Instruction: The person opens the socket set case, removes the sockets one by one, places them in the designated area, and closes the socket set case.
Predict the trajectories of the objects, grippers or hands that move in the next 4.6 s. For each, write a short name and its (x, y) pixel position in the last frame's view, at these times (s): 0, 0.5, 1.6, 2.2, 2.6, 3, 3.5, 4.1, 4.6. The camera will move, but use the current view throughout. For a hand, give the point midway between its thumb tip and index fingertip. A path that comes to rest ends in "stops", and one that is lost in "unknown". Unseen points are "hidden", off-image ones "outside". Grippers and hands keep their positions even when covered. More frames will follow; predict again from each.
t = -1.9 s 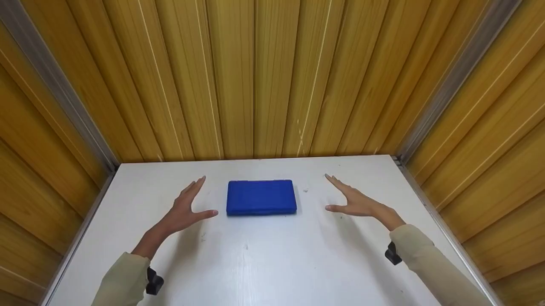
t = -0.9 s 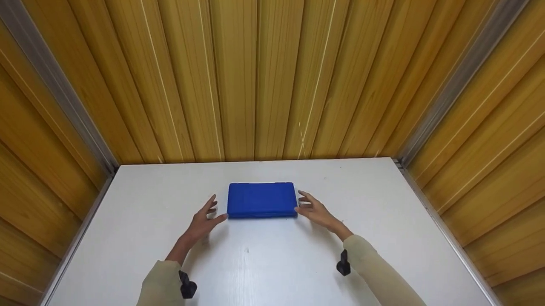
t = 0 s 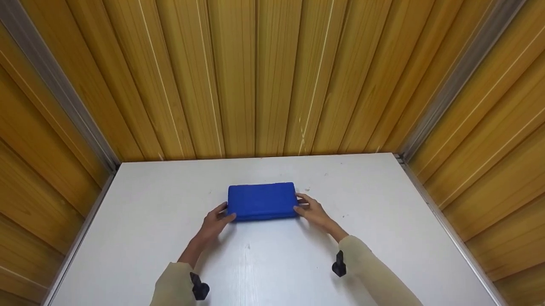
blue plastic socket set case: (262, 201) (261, 213) (263, 219) stops
left hand: (234, 211) (231, 228) (233, 233) (234, 236) (237, 233) (243, 231) (242, 232) (244, 226) (245, 231)
right hand: (299, 204) (300, 214) (299, 223) (302, 220) (304, 218) (304, 216) (304, 212) (285, 214) (280, 215)

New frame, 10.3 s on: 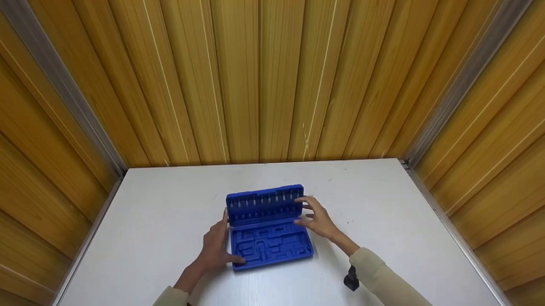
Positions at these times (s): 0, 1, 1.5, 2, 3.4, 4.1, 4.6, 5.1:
left hand: (240, 238) (244, 247) (242, 248) (240, 249) (238, 254) stops
right hand: (300, 214) (300, 227) (307, 235) (308, 233) (259, 218) (239, 214) (238, 212) (237, 216)

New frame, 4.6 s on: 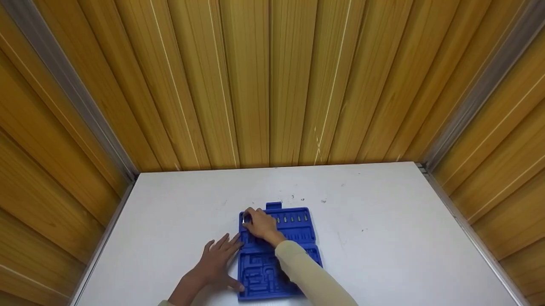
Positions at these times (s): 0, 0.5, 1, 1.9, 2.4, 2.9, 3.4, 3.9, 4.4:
small metal bit socket: (244, 221) (244, 221) (250, 220) (297, 207) (318, 208) (327, 211) (326, 218) (323, 223) (323, 223)
right hand: (249, 222) (248, 227) (253, 227) (300, 208) (322, 209) (331, 213) (329, 220) (325, 226) (326, 225)

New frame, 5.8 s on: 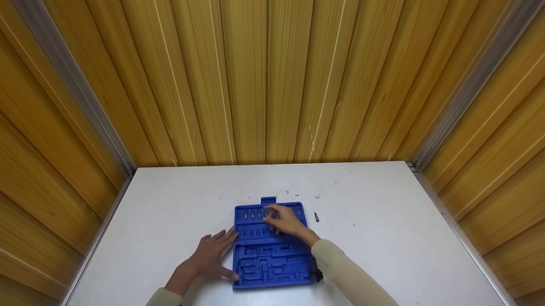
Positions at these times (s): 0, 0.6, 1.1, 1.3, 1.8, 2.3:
right hand: (269, 216) (250, 217) stops

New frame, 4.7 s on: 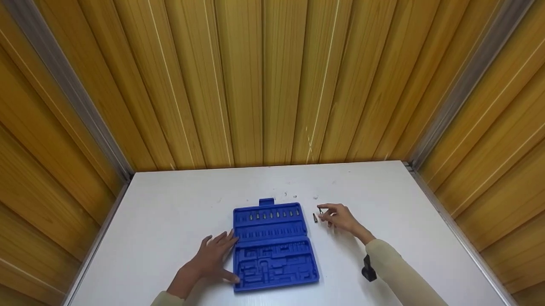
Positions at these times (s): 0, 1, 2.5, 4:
right hand: (323, 214) (323, 220) (271, 218) (256, 217)

